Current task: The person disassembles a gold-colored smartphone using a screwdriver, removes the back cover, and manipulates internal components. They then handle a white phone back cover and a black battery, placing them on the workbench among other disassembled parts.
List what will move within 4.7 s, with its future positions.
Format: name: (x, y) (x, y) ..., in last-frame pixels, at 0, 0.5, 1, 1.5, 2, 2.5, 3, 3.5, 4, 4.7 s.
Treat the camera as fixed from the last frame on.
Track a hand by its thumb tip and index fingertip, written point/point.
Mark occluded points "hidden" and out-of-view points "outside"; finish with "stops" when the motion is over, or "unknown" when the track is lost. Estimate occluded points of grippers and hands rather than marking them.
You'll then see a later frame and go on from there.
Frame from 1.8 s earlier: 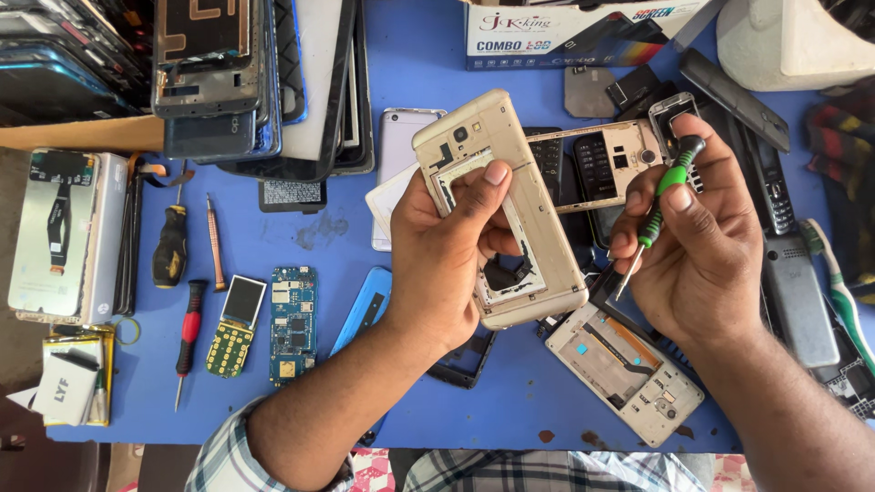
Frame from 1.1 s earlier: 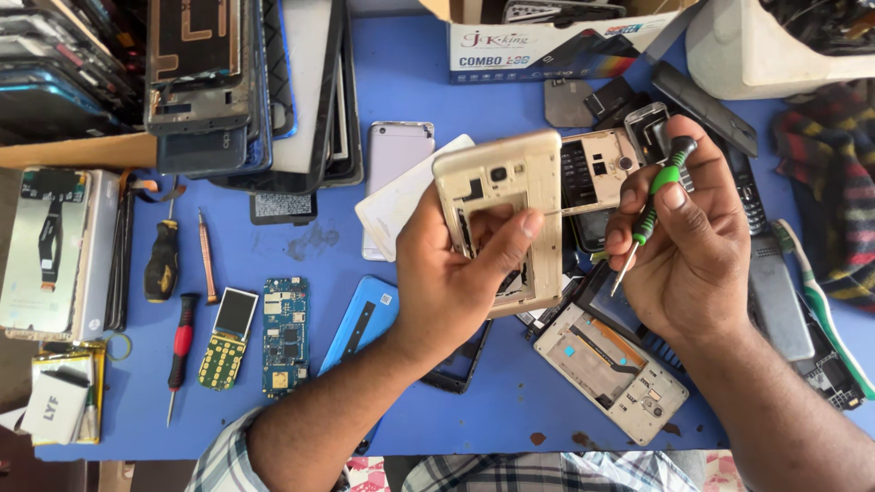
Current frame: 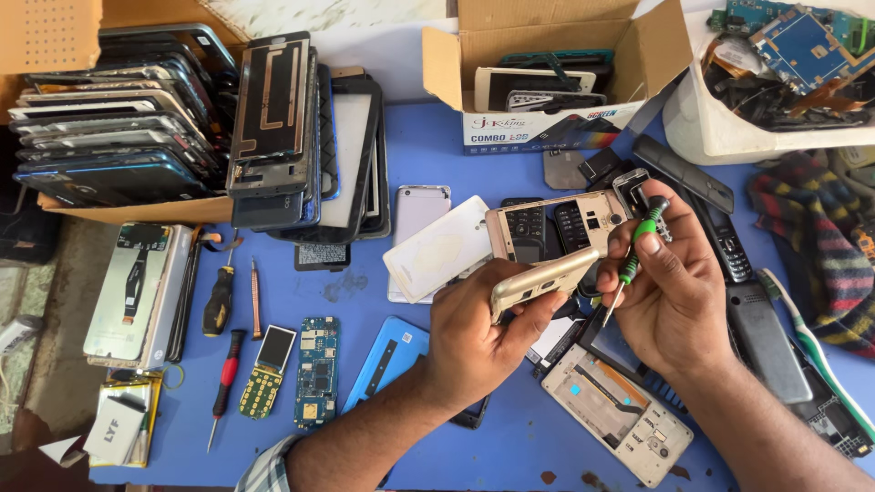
gold smartphone mid-frame: (544, 283) (511, 272) (526, 277) (531, 279) (531, 284) stops
green and black screwdriver: (634, 256) (604, 289) (601, 293) (608, 293) (611, 300) (610, 300) (611, 299) (608, 296) stops
left hand: (557, 297)/(541, 280) (533, 262)/(519, 235) (540, 272)/(537, 241) (467, 252)/(550, 252) (466, 251)/(552, 255) (469, 261)/(550, 247) (466, 259)/(549, 255) (468, 266)/(547, 251) (462, 261)/(544, 257) (466, 255)/(540, 255)
right hand: (652, 238)/(647, 190) (617, 272)/(602, 206) (613, 277)/(600, 208) (622, 281)/(607, 207) (625, 285)/(610, 212) (624, 287)/(611, 211) (622, 287)/(610, 212) (621, 280)/(608, 207) (618, 277)/(605, 205) (615, 275)/(603, 206)

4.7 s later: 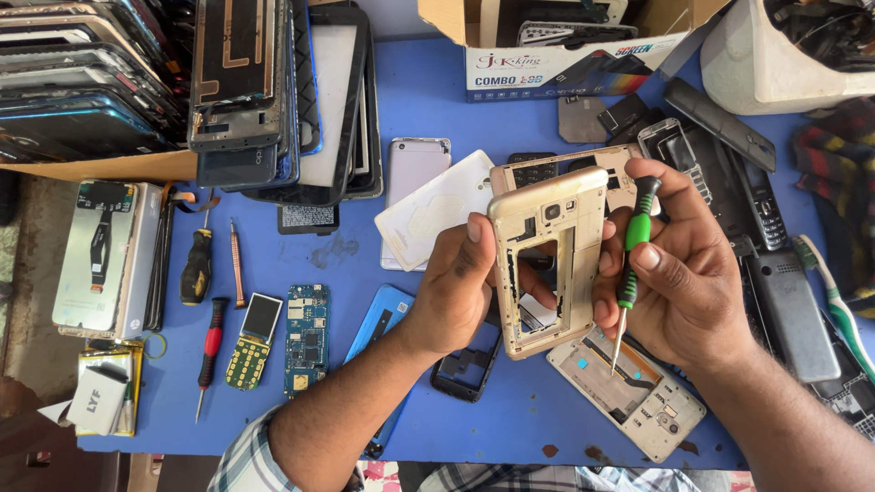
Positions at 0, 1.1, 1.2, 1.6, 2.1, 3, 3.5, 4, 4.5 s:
green and black screwdriver: (632, 268) (629, 269) (629, 269) (634, 268) (631, 270) (663, 238) (669, 238) (723, 235) (717, 236)
left hand: (474, 223)/(558, 220) (463, 206)/(550, 198) (463, 203)/(551, 194) (459, 198)/(556, 193) (559, 264)/(561, 214) (556, 250)/(551, 220) (560, 252)/(555, 231) (557, 251)/(550, 225) (556, 257)/(535, 206)
right hand: (647, 247)/(635, 164) (644, 245)/(626, 170) (643, 245)/(625, 167) (653, 244)/(629, 167) (647, 248)/(627, 171) (684, 219)/(714, 167) (682, 223)/(731, 154) (727, 223)/(837, 185) (724, 220)/(830, 179)

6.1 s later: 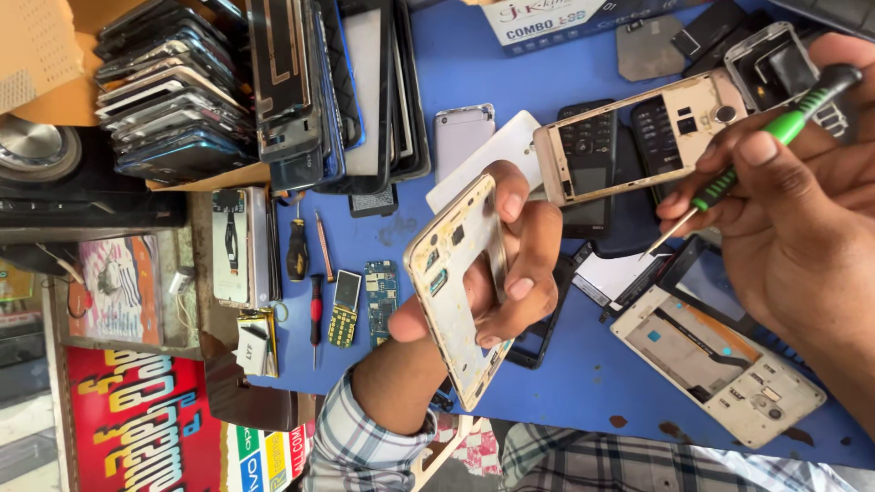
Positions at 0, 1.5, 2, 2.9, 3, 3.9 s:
gold smartphone mid-frame: (462, 290) (431, 294) stops
green and black screwdriver: (749, 161) (728, 196) (734, 186) (719, 187) stops
left hand: (393, 330)/(509, 220) (325, 263)/(492, 254) (325, 255)/(491, 264) (327, 258)/(487, 259) (326, 261)/(484, 260) (328, 251)/(495, 259)
right hand: (759, 149)/(791, 97) (771, 176)/(733, 192) (771, 168)/(739, 185) (760, 164)/(733, 193) (753, 160)/(729, 194) (754, 167)/(728, 195)

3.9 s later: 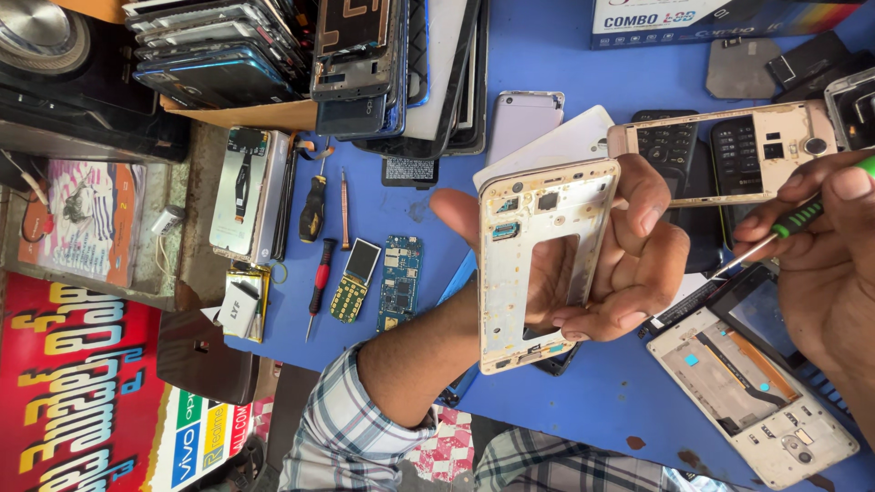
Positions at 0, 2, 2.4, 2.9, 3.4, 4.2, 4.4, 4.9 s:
gold smartphone mid-frame: (543, 262) (533, 260) (534, 259) (529, 264) (532, 259) (534, 270) (538, 269) (631, 221)
green and black screwdriver: (804, 215) (819, 226) (821, 223) (814, 225) (824, 213) (829, 201) (825, 202) outside
left hand: (421, 196)/(632, 232) (409, 188)/(684, 213) (410, 186)/(674, 219) (415, 186)/(583, 227) (422, 181)/(587, 222) (428, 190)/(577, 245) (453, 182)/(580, 236) (606, 145)/(634, 150)
right hand: (854, 200)/(815, 225) (868, 223)/(823, 232) (867, 220)/(820, 232) (872, 201)/(830, 232) (863, 196)/(832, 209) (853, 182)/outside (850, 181)/outside outside

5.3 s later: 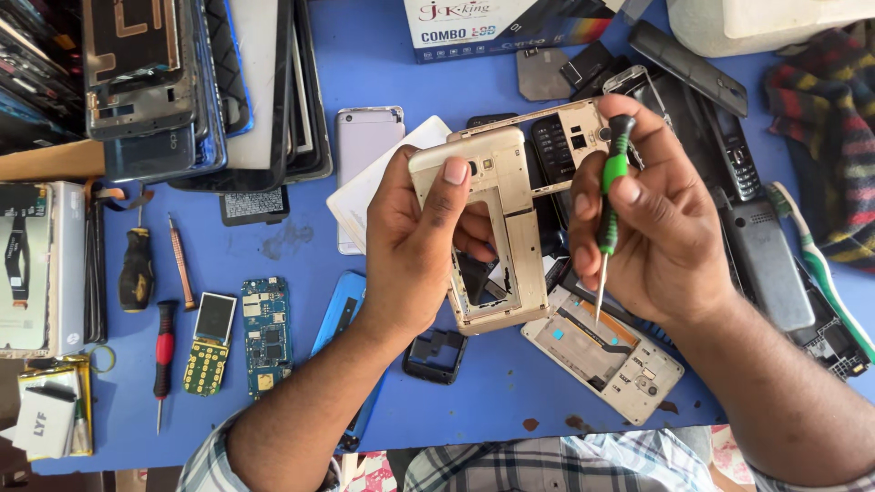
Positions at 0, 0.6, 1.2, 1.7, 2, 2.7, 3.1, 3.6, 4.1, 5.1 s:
gold smartphone mid-frame: (481, 230) (495, 232) (498, 229) (503, 249) (499, 251) (467, 235) (339, 261) outside (76, 459) (114, 426)
green and black screwdriver: (611, 212) (601, 217) (599, 217) (622, 205) (622, 203) (618, 208) (598, 192) (583, 179) (585, 179) (579, 201)
keypad phone board with small screen: (209, 343) (209, 343) (209, 343) (209, 343) (209, 343) (209, 343) (209, 343) (209, 343) (209, 343) (211, 324)
left hand: (453, 165)/(470, 170) (465, 172)/(475, 186) (463, 171)/(484, 176) (440, 161)/(473, 166) (435, 162)/(466, 170) (429, 163)/(457, 159) (275, 150)/(316, 128) (42, 443)/outside (117, 449)/(67, 454) (139, 442)/(105, 430)
right hand: (629, 179)/(610, 115) (616, 192)/(600, 118) (614, 191)/(601, 118) (642, 168)/(608, 111) (643, 170)/(610, 111) (631, 176)/(611, 125) (601, 169)/(592, 142) (595, 160)/(592, 132) (593, 159)/(595, 133) (585, 178)/(586, 139)

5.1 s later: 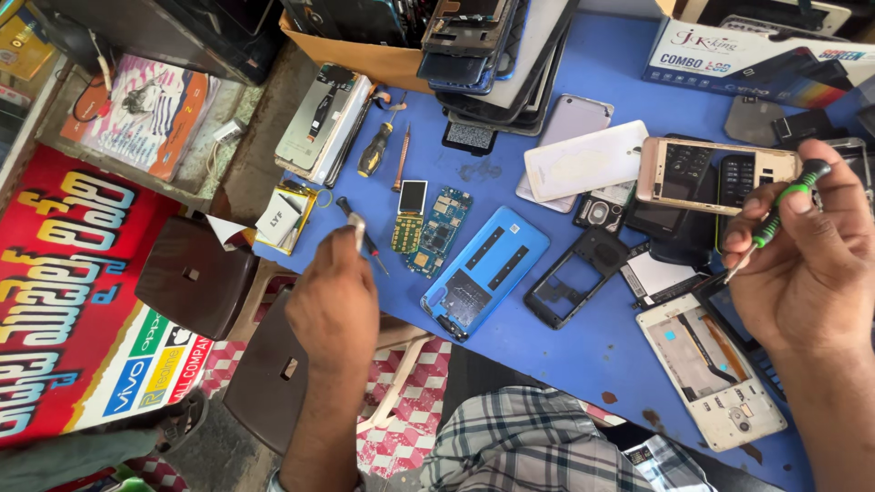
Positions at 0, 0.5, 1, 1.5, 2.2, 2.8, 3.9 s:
gold smartphone mid-frame: (357, 232) (382, 244) (377, 226) (374, 219) (363, 241) stops
green and black screwdriver: (775, 219) (775, 223) (813, 223) (818, 228) (834, 230) (859, 225) outside
phone display assembly with orange strip and flex cable: (711, 372) (711, 372) (711, 372) (711, 372) (711, 372) (711, 372) (712, 390)
red and black screwdriver: (364, 238) (402, 209) stops
left hand: (355, 255)/(347, 234) (391, 262)/(376, 236) (400, 246)/(382, 229) (397, 243)/(384, 220) (580, 333)/(593, 286) (671, 370)/(780, 311) (651, 390)/(686, 338)
right hand: (793, 198)/(803, 173) (805, 201)/(824, 157) (852, 208)/outside (857, 210)/(874, 179) outside outside outside

